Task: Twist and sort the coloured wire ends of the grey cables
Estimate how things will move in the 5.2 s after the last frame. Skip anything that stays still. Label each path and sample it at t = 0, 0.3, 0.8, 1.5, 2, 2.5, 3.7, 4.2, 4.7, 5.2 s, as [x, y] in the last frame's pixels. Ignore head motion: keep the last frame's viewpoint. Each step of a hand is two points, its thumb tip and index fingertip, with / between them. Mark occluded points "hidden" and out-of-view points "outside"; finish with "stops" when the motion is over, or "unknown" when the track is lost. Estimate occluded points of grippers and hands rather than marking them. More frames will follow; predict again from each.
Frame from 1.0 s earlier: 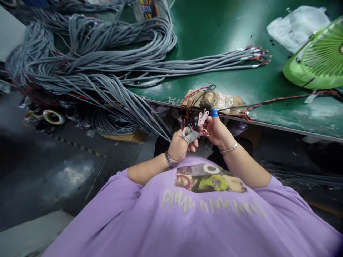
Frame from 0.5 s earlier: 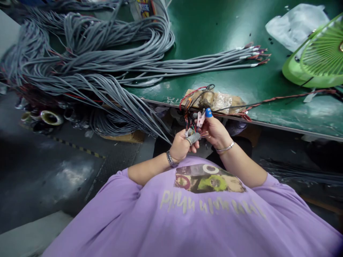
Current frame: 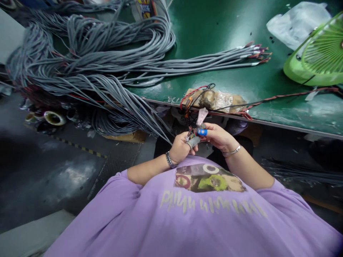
bunch of grey cables with coloured wire ends: [192, 135] [194, 137] [192, 133] [185, 133] [184, 132] [184, 133] [186, 133] [188, 133] [190, 129] [191, 130]
left hand: [202, 139]/[196, 143] [204, 141]/[198, 144] [200, 133]/[196, 139] [194, 131]/[191, 137] [192, 131]/[189, 136] [192, 131]/[190, 136] [195, 134]/[190, 140] [198, 135]/[194, 139] [200, 132]/[197, 134] [201, 133]/[198, 135]
right hand: [200, 132]/[200, 133] [195, 136]/[196, 136] [197, 132]/[200, 134] [193, 130]/[198, 132] [193, 131]/[196, 132] [193, 131]/[197, 134] [194, 130]/[198, 133] [209, 112]/[203, 123] [208, 106]/[197, 118] [209, 104]/[198, 116]

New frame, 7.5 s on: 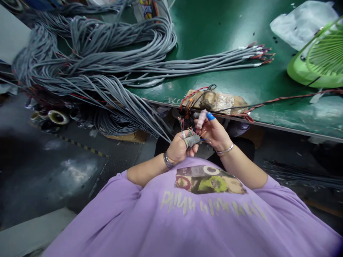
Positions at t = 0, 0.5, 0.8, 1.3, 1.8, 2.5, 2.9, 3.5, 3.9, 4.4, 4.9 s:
right hand: [208, 108]/[199, 116] [207, 107]/[199, 117] [208, 107]/[199, 117] [205, 112]/[199, 117] [207, 107]/[200, 116] [213, 105]/[200, 119] [206, 111]/[200, 118] [207, 106]/[201, 116] [214, 110]/[200, 120] [197, 136]/[198, 135] [200, 134]/[200, 134]

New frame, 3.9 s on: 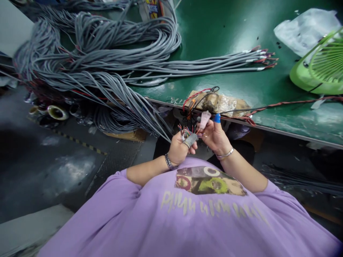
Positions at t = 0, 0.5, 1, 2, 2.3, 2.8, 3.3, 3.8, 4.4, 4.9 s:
bunch of grey cables with coloured wire ends: [187, 133] [192, 138] [189, 135] [190, 134] [191, 133] [193, 134] [190, 134] [191, 132] [192, 133] [186, 134]
left hand: [197, 135]/[193, 139] [203, 143]/[197, 146] [200, 136]/[194, 143] [201, 137]/[198, 143] [204, 134]/[199, 140] [205, 135]/[200, 142] [201, 137]/[197, 144] [201, 132]/[198, 139] [202, 133]/[197, 139] [196, 135]/[193, 140]
right hand: [217, 112]/[202, 122] [199, 137]/[199, 137] [201, 135]/[201, 136] [215, 112]/[204, 125] [208, 112]/[204, 123] [210, 110]/[202, 118] [214, 109]/[201, 120] [213, 109]/[200, 119] [209, 108]/[202, 118] [211, 111]/[202, 120]

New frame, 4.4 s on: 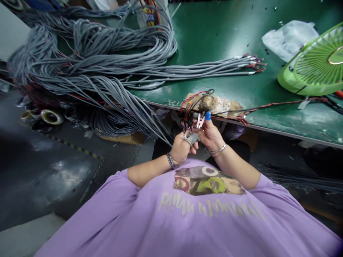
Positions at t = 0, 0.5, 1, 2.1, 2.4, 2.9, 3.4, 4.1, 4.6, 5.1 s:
bunch of grey cables with coloured wire ends: [189, 133] [184, 134] [188, 139] [189, 139] [189, 140] [178, 135] [177, 138] [189, 147] [191, 144] [187, 134]
left hand: [199, 134]/[195, 139] [193, 135]/[190, 140] [195, 137]/[191, 139] [196, 138]/[192, 141] [196, 140]/[191, 142] [188, 134]/[186, 139] [182, 124]/[185, 121] [196, 153]/[195, 147] [202, 154]/[195, 150] [192, 135]/[189, 139]
right hand: [205, 109]/[199, 119] [207, 112]/[199, 121] [206, 110]/[200, 118] [205, 110]/[199, 117] [210, 110]/[199, 118] [209, 118]/[200, 129] [219, 127]/[218, 130] [188, 145]/[189, 142] [192, 144]/[194, 141] [192, 139]/[195, 139]

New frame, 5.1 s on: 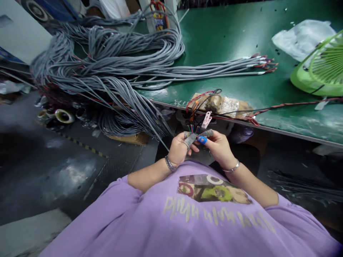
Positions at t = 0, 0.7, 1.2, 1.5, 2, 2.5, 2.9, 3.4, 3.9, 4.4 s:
bunch of grey cables with coloured wire ends: [193, 133] [194, 136] [194, 137] [194, 139] [192, 136] [192, 135] [194, 138] [198, 146] stops
left hand: [198, 135]/[195, 139] [198, 138]/[195, 146] [198, 138]/[196, 145] [201, 142]/[196, 146] [196, 137]/[193, 144] [195, 135]/[192, 141] [197, 140]/[193, 146] [202, 148]/[196, 152] stops
right hand: [197, 139]/[200, 139] [196, 135]/[197, 135] [197, 135]/[199, 136] [196, 135]/[199, 137] [196, 136]/[198, 136] [196, 137]/[199, 139] [208, 133]/[202, 131] [200, 143]/[199, 135] [199, 144]/[197, 135] [200, 145]/[199, 138]

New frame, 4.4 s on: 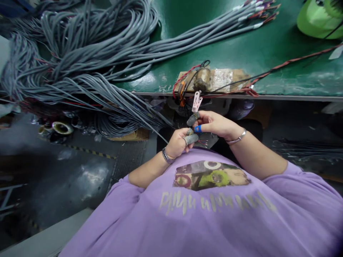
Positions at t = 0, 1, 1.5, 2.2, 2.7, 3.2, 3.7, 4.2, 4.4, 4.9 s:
bunch of grey cables with coloured wire ends: [193, 133] [189, 127] [188, 125] [193, 121] [194, 121] [194, 125] [193, 120] stops
left hand: [199, 137]/[193, 141] [191, 129]/[187, 134] [189, 126]/[185, 132] [196, 120]/[191, 124] [198, 121]/[192, 124] [196, 122]/[192, 128] [196, 119]/[190, 126] [198, 120]/[192, 127] stops
right hand: [195, 132]/[192, 124] [197, 126]/[195, 121] [196, 124]/[199, 123] [202, 92]/[199, 107] [202, 84]/[195, 102] [208, 85]/[194, 102] [202, 86]/[195, 103] [204, 86]/[194, 101] [207, 85]/[194, 102] [203, 89]/[196, 103]

